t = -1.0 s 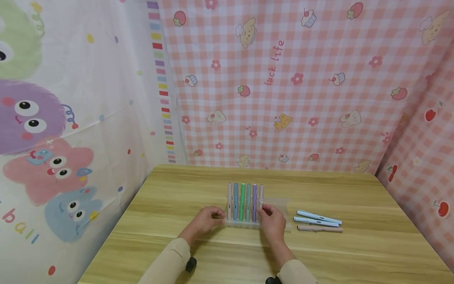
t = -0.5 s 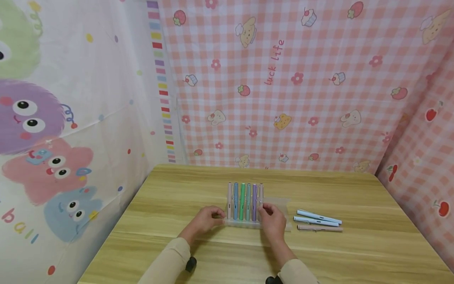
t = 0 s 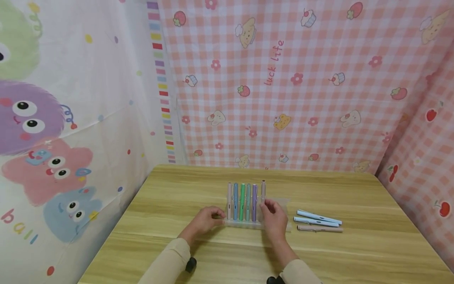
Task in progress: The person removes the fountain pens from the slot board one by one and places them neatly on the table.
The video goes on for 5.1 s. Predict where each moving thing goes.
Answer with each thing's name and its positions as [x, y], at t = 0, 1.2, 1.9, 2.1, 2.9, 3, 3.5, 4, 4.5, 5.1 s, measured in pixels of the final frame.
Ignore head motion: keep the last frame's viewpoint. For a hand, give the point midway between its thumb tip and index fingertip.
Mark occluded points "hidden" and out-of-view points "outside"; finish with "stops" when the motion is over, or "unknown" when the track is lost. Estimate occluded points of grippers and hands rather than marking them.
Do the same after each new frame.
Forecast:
pale pink fountain pen: [263, 198] [287, 202] [315, 223] [320, 231] [322, 235] [323, 236] [324, 237] [320, 237] stops
right hand: [260, 199] [289, 201] [316, 221] [319, 227] [317, 232] [316, 231] [318, 232] [320, 228] [301, 201] [275, 198]

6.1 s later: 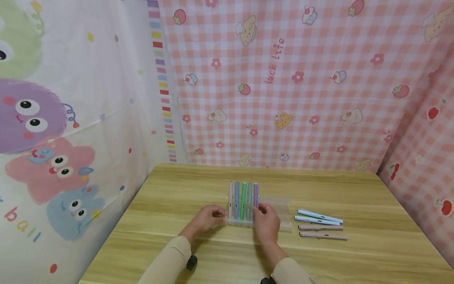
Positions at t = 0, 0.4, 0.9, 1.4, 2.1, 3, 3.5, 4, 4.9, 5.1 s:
purple fountain pen: [255, 200] [257, 199] [255, 191] [269, 202] [289, 212] [320, 230] [326, 238] [326, 245] stops
right hand: [254, 203] [254, 201] [253, 194] [270, 201] [290, 210] [317, 226] [323, 234] [322, 240] [322, 237] [325, 235]

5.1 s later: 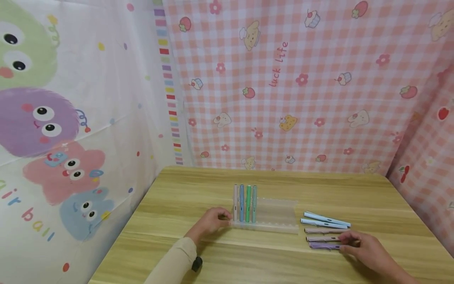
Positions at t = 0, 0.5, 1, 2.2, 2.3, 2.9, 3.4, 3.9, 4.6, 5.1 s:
gray-green fountain pen: [254, 204] [254, 204] [254, 204] [254, 204] [254, 204] [254, 204] [254, 204] [254, 203] [256, 199] [259, 196]
right hand: [332, 239] [329, 231] [309, 217] [264, 203] [262, 204] [254, 205] [252, 206] [251, 207] [254, 201] [256, 198]

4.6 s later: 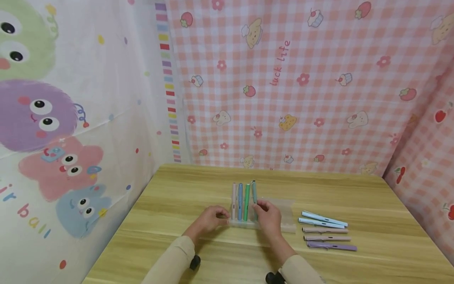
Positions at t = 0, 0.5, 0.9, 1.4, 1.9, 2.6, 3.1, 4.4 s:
gray-green fountain pen: [255, 198] [258, 194] [260, 195] [269, 202] [290, 216] [327, 249] [333, 255] [341, 258]
right hand: [252, 200] [255, 197] [259, 196] [269, 201] [290, 214] [325, 243] [328, 249] [328, 242]

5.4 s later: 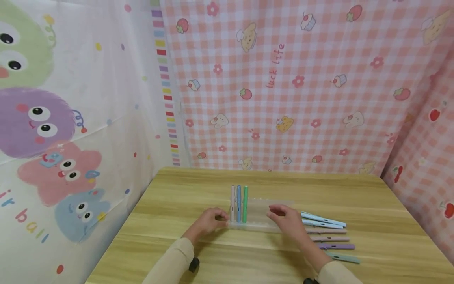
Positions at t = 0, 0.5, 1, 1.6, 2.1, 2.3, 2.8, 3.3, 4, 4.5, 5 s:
bright green fountain pen: [245, 204] [245, 204] [245, 204] [250, 197] [253, 192] [255, 191] [264, 190] [273, 199] [295, 221] [310, 232] [322, 245]
right hand: [266, 206] [247, 205] [242, 209] [247, 201] [251, 196] [254, 195] [265, 195] [275, 201] [296, 221] [310, 230] [322, 241]

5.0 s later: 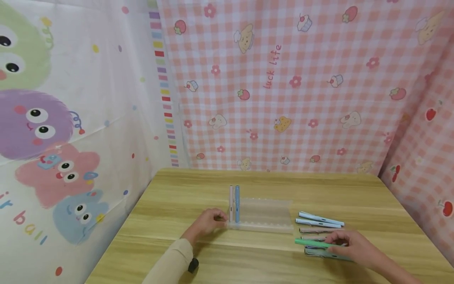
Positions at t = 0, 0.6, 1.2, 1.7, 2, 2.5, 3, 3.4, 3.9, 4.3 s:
bright green fountain pen: [320, 245] [332, 257] [333, 266] [334, 262] [333, 263] [340, 272] [333, 265] [327, 264] stops
right hand: [320, 240] [333, 252] [335, 261] [333, 257] [332, 256] [335, 256] [328, 253] [326, 240] [293, 218] [276, 208]

